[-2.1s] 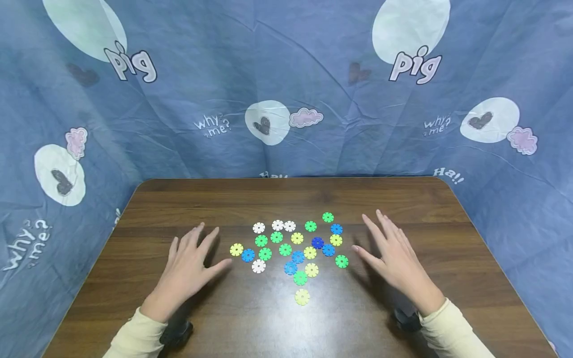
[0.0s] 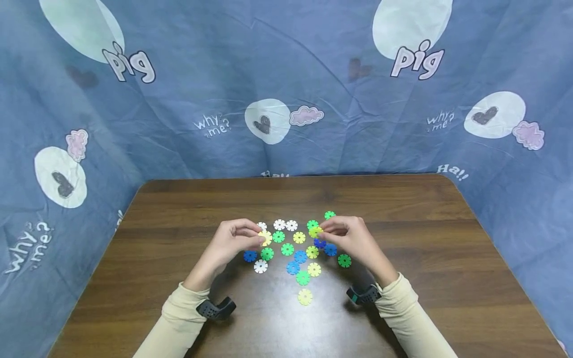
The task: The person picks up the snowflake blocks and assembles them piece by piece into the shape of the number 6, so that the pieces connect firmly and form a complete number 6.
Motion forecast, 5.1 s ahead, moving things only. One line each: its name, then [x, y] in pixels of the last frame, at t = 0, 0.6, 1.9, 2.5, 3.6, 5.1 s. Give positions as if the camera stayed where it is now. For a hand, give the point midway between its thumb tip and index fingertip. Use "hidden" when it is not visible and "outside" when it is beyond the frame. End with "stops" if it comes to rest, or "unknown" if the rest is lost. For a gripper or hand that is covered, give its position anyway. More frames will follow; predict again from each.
yellow snowflake block: [265, 238] [278, 245] [280, 244] [280, 244] [279, 240] [276, 238]
yellow snowflake block: [316, 232] [292, 245] [291, 244] [289, 245] [290, 240] [288, 236]
blue snowflake block: [330, 250] hidden hidden hidden hidden [303, 234]
left hand: [254, 235] [269, 241] [269, 242] [270, 243] [271, 241] [269, 238]
right hand: [309, 234] [288, 247] [288, 246] [288, 247] [292, 239] [299, 234]

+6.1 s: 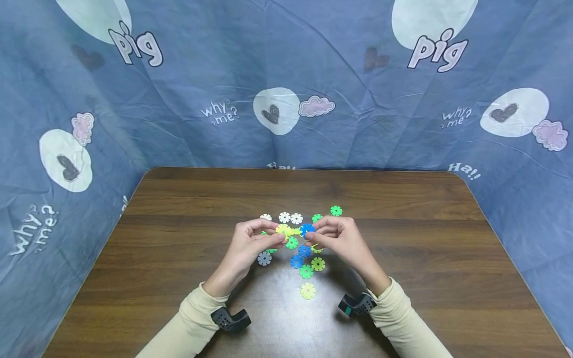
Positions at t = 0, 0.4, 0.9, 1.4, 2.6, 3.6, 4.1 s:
yellow snowflake block: [283, 232] [283, 236] [283, 241] [279, 235] [274, 214] stops
yellow snowflake block: [295, 232] [294, 236] [294, 240] [290, 235] [280, 224] stops
blue snowflake block: [307, 231] [307, 236] [306, 240] [301, 236] [286, 232] stops
green snowflake block: [348, 258] [348, 258] [348, 258] [348, 258] [348, 258] [314, 239] [301, 237]
right hand: [300, 234] [300, 238] [297, 243] [297, 237] [317, 245] [309, 239] [297, 240]

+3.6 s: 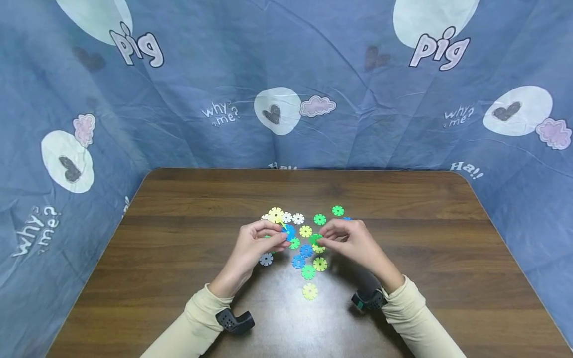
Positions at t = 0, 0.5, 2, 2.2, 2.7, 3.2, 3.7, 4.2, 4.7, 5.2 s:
green snowflake block: [316, 240] [303, 237] [302, 237] [298, 231] [298, 231] [298, 231] [299, 232] [300, 236] [301, 240] [300, 242]
yellow snowflake block: [320, 265] [320, 265] [320, 265] [320, 265] [320, 264] [313, 249] [313, 234] [312, 237] [311, 241] [310, 242]
right hand: [310, 239] [299, 241] [298, 240] [307, 255] [311, 266] [305, 250] [307, 234] [304, 236] [303, 239] [302, 241]

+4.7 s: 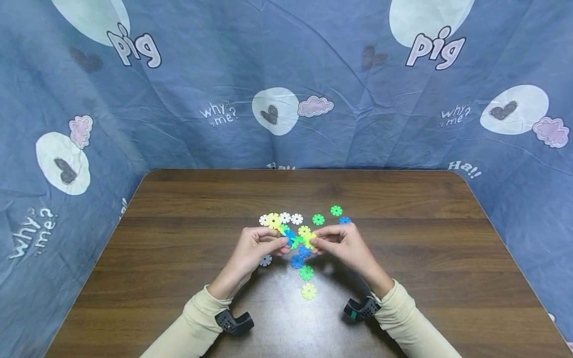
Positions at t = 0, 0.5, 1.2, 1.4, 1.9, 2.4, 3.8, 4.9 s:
yellow snowflake block: [273, 221] [273, 223] [278, 215] [279, 208] [276, 206] [273, 203] [268, 202] [264, 202]
yellow snowflake block: [281, 229] [280, 232] [282, 225] [281, 220] [277, 218] [274, 215] [270, 214] [268, 214]
blue snowflake block: [289, 238] [288, 239] [285, 235] [284, 231] [279, 228] [275, 225] stops
green snowflake block: [299, 240] [298, 242] [294, 241] [292, 237] [287, 236] [284, 232] stops
yellow snowflake block: [310, 241] [308, 242] [305, 244] [301, 243] [295, 242] [292, 239] [290, 236] [289, 234]
yellow snowflake block: [316, 247] [316, 247] [316, 247] [316, 247] [316, 247] [316, 247] [302, 244] [299, 240]
right hand: [302, 240] [301, 241] [302, 241] [299, 241] [294, 243] [309, 246] [294, 246] [293, 249]

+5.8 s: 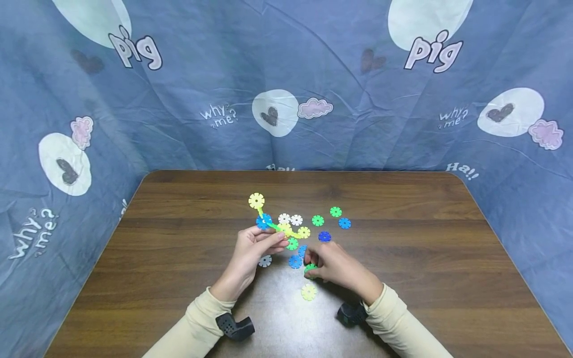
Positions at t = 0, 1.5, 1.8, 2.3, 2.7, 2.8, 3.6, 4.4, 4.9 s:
yellow snowflake block: [257, 201] [266, 197] [273, 202] [278, 203] [244, 192] [247, 189] [283, 203] stops
yellow snowflake block: [261, 212] [267, 209] [273, 214] [277, 214] [246, 202] [248, 199] [280, 213] [281, 217] [281, 219]
blue snowflake block: [264, 222] [267, 219] [274, 223] [276, 225] [247, 211] [247, 208] [278, 223] [278, 228] [278, 230]
green snowflake block: [275, 227] [277, 227] [283, 230] [285, 233] [257, 215] [256, 214] [285, 233] [284, 239] [284, 239]
yellow snowflake block: [285, 231] [285, 232] [289, 237] [292, 240] [265, 221] [264, 220] [291, 242] stops
yellow snowflake block: [295, 235] [294, 241] [298, 246] [298, 248] [305, 246] [305, 242] [304, 245] [302, 250] [301, 251]
green snowflake block: [309, 270] [315, 239] [321, 244] hidden hidden hidden hidden hidden hidden
left hand: [273, 233] [276, 235] [280, 240] [281, 243] [262, 227] [258, 224] [280, 244] [281, 248] [281, 250]
right hand: [298, 269] [304, 240] [304, 248] [297, 255] [300, 252] [301, 250] [292, 247] stops

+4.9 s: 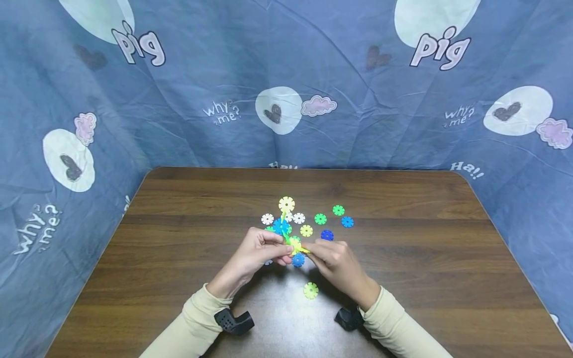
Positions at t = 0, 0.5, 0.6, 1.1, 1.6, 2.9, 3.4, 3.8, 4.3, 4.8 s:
yellow snowflake block: [286, 205] [272, 193] [273, 194] [273, 194] [275, 194] [275, 194] [265, 186] [261, 186] [261, 186] [275, 188]
yellow snowflake block: [284, 217] [272, 206] [273, 206] [273, 206] [274, 206] [273, 205] [262, 198] [260, 197] [259, 197] [270, 197]
blue snowflake block: [281, 228] [273, 217] [273, 217] [273, 217] [274, 217] [270, 216] [260, 207] [257, 207] [256, 207] [266, 206]
green snowflake block: [287, 238] [281, 226] [282, 226] [282, 226] [283, 227] [276, 227] [265, 217] [263, 216] [262, 216] [270, 217]
yellow snowflake block: [294, 245] [289, 233] [290, 233] [290, 232] [291, 234] [282, 235] [271, 226] [269, 225] [268, 224] [274, 226]
yellow snowflake block: [304, 250] [300, 234] [301, 234] [301, 233] [302, 234] [292, 238] [282, 229] [280, 227] [279, 227] [284, 230]
green snowflake block: hidden hidden hidden [321, 230] [315, 234] [303, 240] [292, 231] [290, 229] [289, 229] [293, 235]
yellow snowflake block: [311, 290] [311, 290] [311, 290] [311, 290] [311, 290] [311, 290] [311, 290] [309, 291] [310, 292] [314, 233]
left hand: [284, 248] [281, 237] [281, 236] [280, 235] [281, 236] [293, 242] [281, 234] [278, 232] [278, 231] [282, 236]
right hand: [295, 248] [311, 237] [314, 235] [310, 227] [304, 231] [296, 238] [299, 276] [297, 287] [302, 289] [309, 233]

